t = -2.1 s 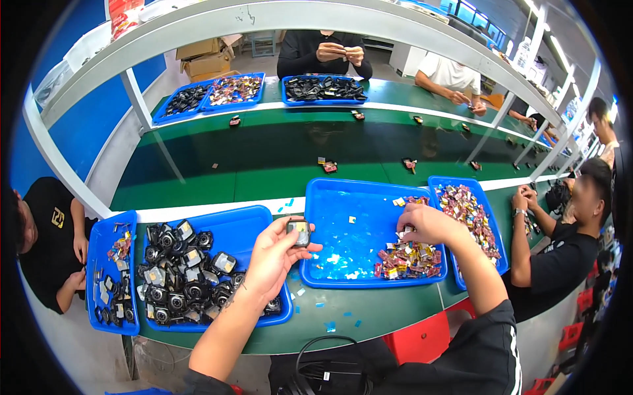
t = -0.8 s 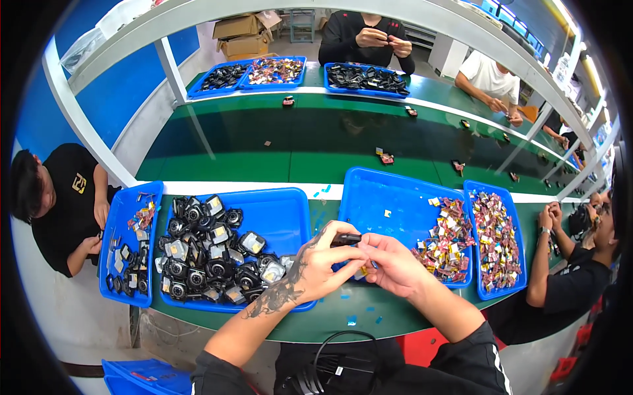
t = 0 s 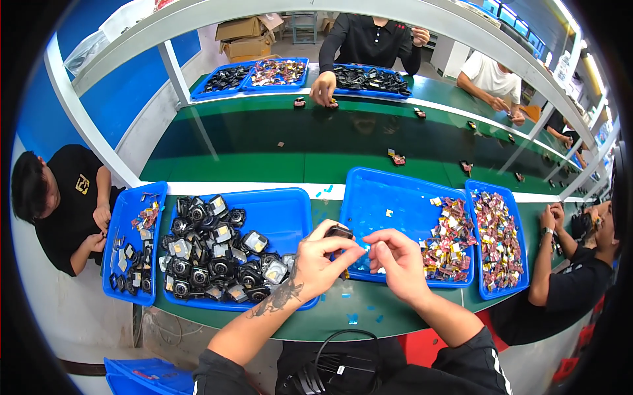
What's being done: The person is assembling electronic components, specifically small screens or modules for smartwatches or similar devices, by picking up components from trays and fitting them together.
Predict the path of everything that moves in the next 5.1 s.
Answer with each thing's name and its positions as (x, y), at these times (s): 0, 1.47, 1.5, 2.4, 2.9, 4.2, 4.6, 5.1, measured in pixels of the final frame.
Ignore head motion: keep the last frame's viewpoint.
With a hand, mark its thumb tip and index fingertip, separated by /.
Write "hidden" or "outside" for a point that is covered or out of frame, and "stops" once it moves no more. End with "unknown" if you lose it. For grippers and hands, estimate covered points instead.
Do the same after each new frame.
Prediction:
black smartwatch case: (339, 233) (332, 228) (332, 224) (339, 227) (352, 232) (347, 245) (345, 231) (333, 240)
small circuit board with screen and battery: (356, 259) (350, 240) (350, 237) (336, 249) (347, 251) (354, 244) (347, 241) (333, 242)
left hand: (359, 254)/(358, 247) (353, 242)/(359, 234) (351, 241)/(358, 231) (350, 243)/(357, 218) (353, 246)/(360, 221) (357, 256)/(360, 254) (354, 255)/(358, 235) (355, 252)/(352, 218)
right hand: (374, 242)/(366, 243) (367, 236)/(363, 227) (369, 232)/(365, 224) (358, 238)/(360, 233) (365, 236)/(380, 228) (367, 257)/(373, 251) (363, 249)/(378, 234) (358, 248)/(371, 229)

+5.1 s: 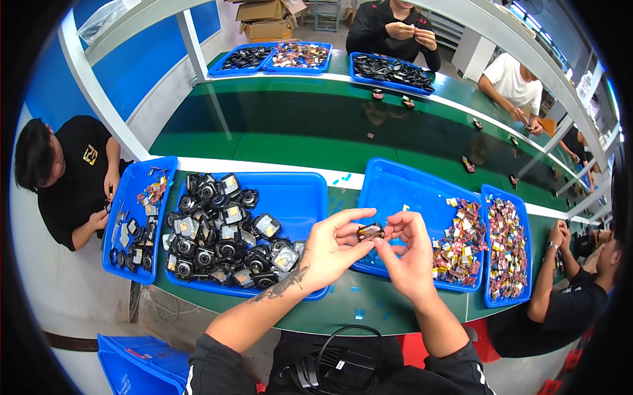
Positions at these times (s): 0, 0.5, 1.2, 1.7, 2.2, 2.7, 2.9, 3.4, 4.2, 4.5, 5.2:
black smartwatch case: (371, 232) (391, 139) (429, 158) stops
small circuit board with screen and battery: (372, 234) (386, 136) (426, 154) stops
black smartwatch case: hidden (271, 221) (356, 247) (354, 229) (356, 232) (359, 231) (365, 236) (367, 235) (363, 233) (373, 242) (375, 226)
small circuit board with screen and battery: hidden hidden hidden (471, 198) (392, 237) (386, 254) (382, 252) (385, 255) (381, 250) (386, 268) (373, 240)
left hand: (372, 245)/(372, 210) (278, 234)/(268, 213) (359, 246)/(358, 237) (360, 245)/(373, 236) (375, 252)/(388, 231) (381, 258)/(381, 247) (382, 263)/(383, 252) (381, 258)/(384, 248) (380, 248)/(384, 247) (383, 260)/(393, 260) (370, 238)/(375, 210)
right hand: (375, 241)/(390, 223) (380, 148)/(393, 136) (450, 222)/(452, 213) (475, 199)/(475, 188) (404, 239)/(399, 226) (390, 251)/(395, 242) (390, 246)/(395, 243) (393, 246)/(396, 242) (407, 232)/(409, 224) (389, 255)/(385, 247) (380, 239)/(379, 226)

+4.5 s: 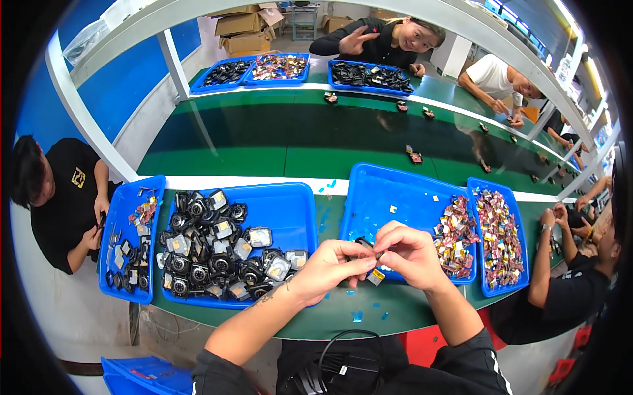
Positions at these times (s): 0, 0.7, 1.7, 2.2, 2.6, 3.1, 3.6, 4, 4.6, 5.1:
black smartwatch case: (362, 245) (363, 228) (375, 235) (363, 226) (362, 233) (368, 235) (368, 237) (359, 230) (366, 150) (405, 155)
small circuit board with screen and battery: (377, 269) (362, 242) (368, 254) (366, 245) (373, 251) (374, 230) (372, 235) (366, 234) (362, 148) (403, 151)
black smartwatch case: (259, 237) (259, 237) (259, 237) (259, 237) (259, 237) (259, 237) (259, 237) (259, 237) (270, 206) (348, 222)
left hand: (373, 262)/(383, 260) (358, 241)/(361, 213) (357, 240)/(370, 220) (344, 237)/(345, 209) (358, 251)/(366, 236) (362, 255)/(367, 228) (362, 253)/(366, 221) (354, 239)/(343, 201) (265, 202)/(265, 187) (337, 227)/(347, 216)
right hand: (379, 256)/(374, 249) (369, 241)/(366, 228) (369, 240)/(386, 237) (371, 244)/(375, 234) (378, 245)/(376, 242) (374, 248)/(383, 232) (368, 246)/(384, 235) (367, 239)/(375, 214) (364, 150)/(372, 143) (352, 230)/(351, 223)

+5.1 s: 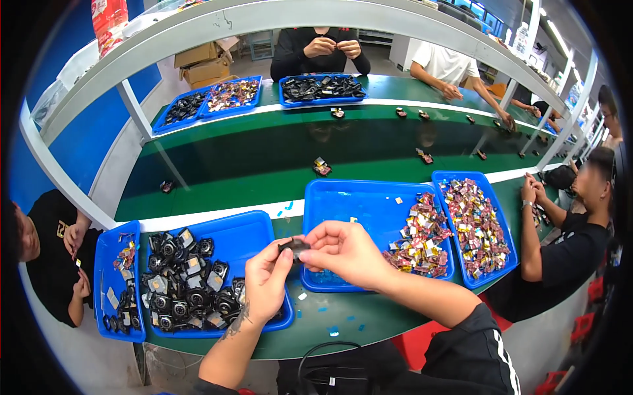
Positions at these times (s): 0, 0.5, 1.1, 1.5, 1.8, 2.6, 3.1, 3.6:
black smartwatch case: (295, 247) (302, 264) (306, 260) (305, 263) (294, 249) (304, 260) (305, 253) (314, 249)
small circuit board with screen and battery: hidden hidden (415, 207) (417, 201) (362, 243) (332, 271) (327, 262) (326, 269)
left hand: (290, 251)/(299, 239) (299, 257)/(305, 238) (304, 259)/(313, 241) (311, 262)/(320, 249) (326, 272)/(323, 247) (329, 276)/(327, 267) (312, 260)/(317, 237) (319, 265)/(320, 236)
right hand: (304, 252)/(304, 244) (424, 214)/(428, 206) (417, 208)/(420, 202) (419, 190)/(424, 187) (373, 236)/(377, 237) (341, 243)/(341, 237) (340, 251)/(336, 245) (326, 259)/(326, 255)

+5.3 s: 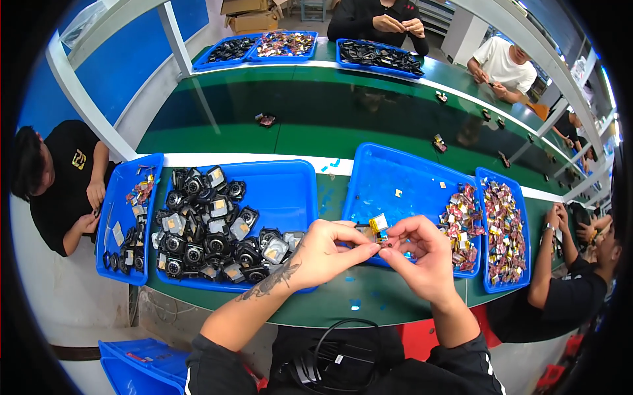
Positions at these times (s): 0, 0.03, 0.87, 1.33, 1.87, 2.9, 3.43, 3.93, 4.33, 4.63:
black smartwatch case: (364, 233) (364, 231) (371, 229) (354, 167) (370, 126) (411, 130) stops
small circuit board with screen and battery: (380, 231) (380, 230) (376, 229) (351, 173) (368, 126) (411, 126) stops
black smartwatch case: hidden hidden hidden hidden hidden (339, 233) (346, 210) (352, 233) (350, 238) (351, 231)
small circuit board with screen and battery: hidden hidden hidden hidden hidden hidden (420, 214) (375, 232) (371, 239) (377, 243)
left hand: (371, 251)/(373, 245) (371, 248)/(374, 242) (370, 243)/(363, 206) (292, 203)/(293, 182) (202, 208)/(195, 206) (336, 212)/(345, 210) (354, 227)/(367, 222) (368, 249)/(379, 235) (374, 250)/(372, 239) (366, 246)/(366, 238)
right hand: (384, 249)/(391, 236) (383, 248)/(390, 234) (379, 237)/(396, 209) (365, 175)/(368, 147) (367, 125)/(372, 113) (413, 228)/(418, 212) (431, 204)/(431, 198) (383, 229)/(379, 220) (375, 239)/(375, 236) (382, 236)/(380, 241)

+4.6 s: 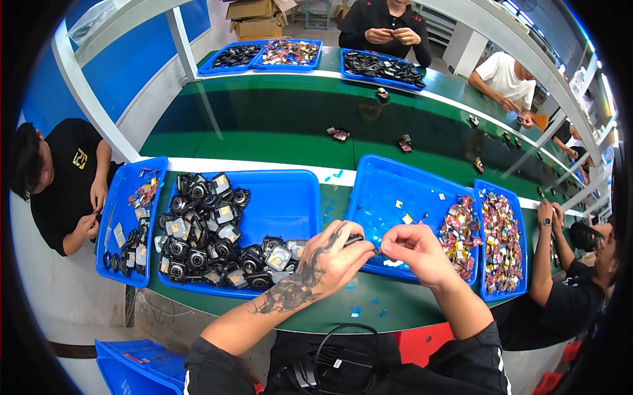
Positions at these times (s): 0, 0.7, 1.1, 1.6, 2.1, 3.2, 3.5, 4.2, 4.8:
black smartwatch case: (353, 240) (348, 237) (343, 238) (337, 232) (338, 245) (362, 242) (352, 228) (377, 234) (379, 238)
small circuit board with screen and battery: (378, 252) (374, 250) (368, 236) (375, 241) (377, 242) (364, 252) (379, 251) stops
left hand: (367, 254)/(367, 246) (367, 254)/(365, 245) (366, 244)/(367, 236) (367, 244)/(363, 230) (366, 246)/(368, 240) (358, 247)/(359, 236) (351, 233)/(351, 222) (368, 249)/(372, 231) (369, 255)/(377, 235)
right hand: (383, 245)/(381, 250) (378, 233)/(379, 238) (376, 235)/(374, 226) (384, 237)/(374, 235) (387, 235)/(380, 235) (371, 251)/(368, 245) (381, 253)/(377, 245) (378, 244)/(382, 239) (380, 247)/(385, 248)

